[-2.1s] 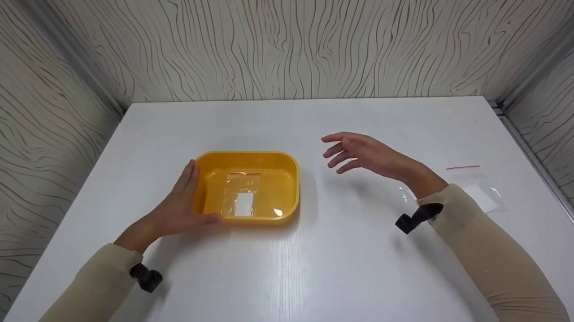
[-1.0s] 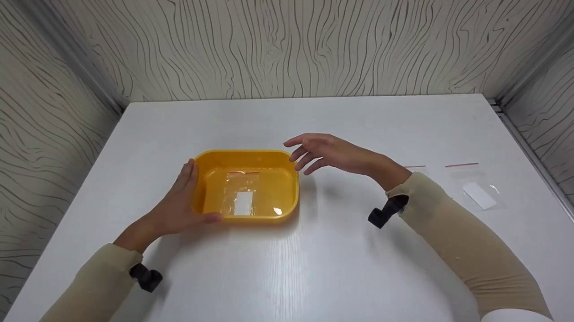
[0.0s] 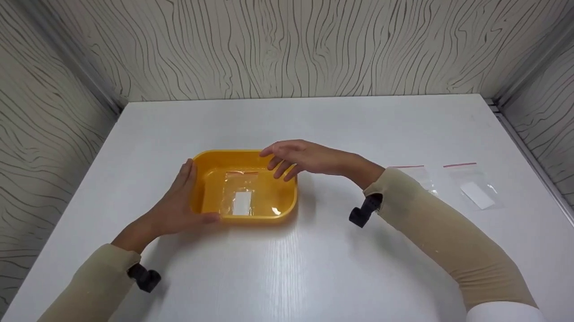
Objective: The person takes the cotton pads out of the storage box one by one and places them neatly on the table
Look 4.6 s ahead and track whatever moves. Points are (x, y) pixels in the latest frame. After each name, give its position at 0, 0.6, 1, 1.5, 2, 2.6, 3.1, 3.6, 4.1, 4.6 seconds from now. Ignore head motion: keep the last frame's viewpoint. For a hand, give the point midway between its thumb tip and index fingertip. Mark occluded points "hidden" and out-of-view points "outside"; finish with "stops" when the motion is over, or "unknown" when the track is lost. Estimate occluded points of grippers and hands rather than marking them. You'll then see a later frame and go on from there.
right hand: (273, 162) (267, 160) (260, 159) (253, 163) (250, 169) (250, 173) (247, 177) (240, 179) (242, 181) (243, 185)

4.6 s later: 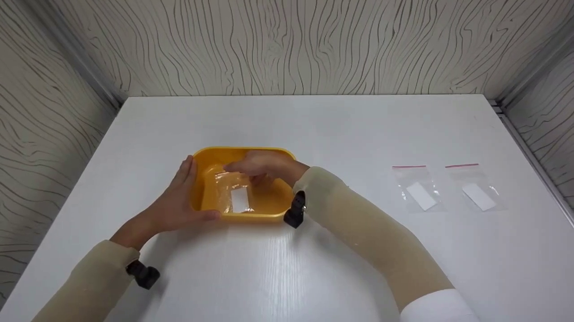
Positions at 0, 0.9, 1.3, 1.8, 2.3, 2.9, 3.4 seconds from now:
clear zip bag with white cotton pad: (235, 191) (221, 192) (219, 192) (218, 193) (219, 193) (214, 193) (213, 193)
right hand: (243, 182) (228, 180) (227, 181) (226, 184) (226, 184) (219, 184) (217, 182)

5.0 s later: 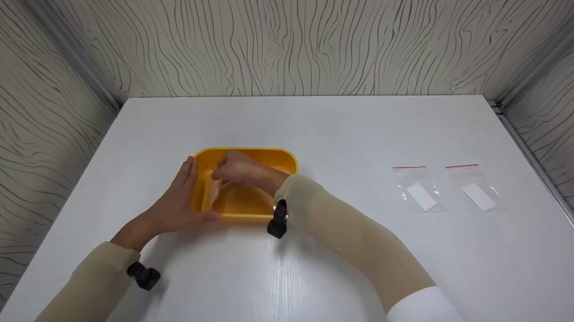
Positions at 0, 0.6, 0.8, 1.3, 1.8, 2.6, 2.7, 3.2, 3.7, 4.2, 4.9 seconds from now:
clear zip bag with white cotton pad: (213, 189) (221, 187) (219, 185) (219, 183) (221, 180) (228, 174) (229, 174) (233, 168) (236, 166) (243, 165) (255, 163)
right hand: (219, 183) (226, 182) (231, 183) (231, 179) (231, 171) (237, 168) (239, 167) (244, 164) (245, 161) (252, 163) (264, 160)

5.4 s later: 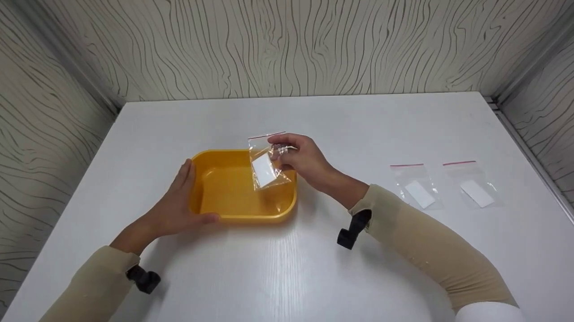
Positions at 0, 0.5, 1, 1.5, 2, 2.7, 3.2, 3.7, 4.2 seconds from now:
clear zip bag with white cotton pad: (268, 162) (281, 161) (294, 162) (309, 168) (319, 172) (339, 177) (350, 181) (356, 184) (359, 185)
right hand: (278, 158) (290, 159) (304, 158) (319, 162) (330, 167) (350, 174) (359, 178) (364, 184) (368, 174)

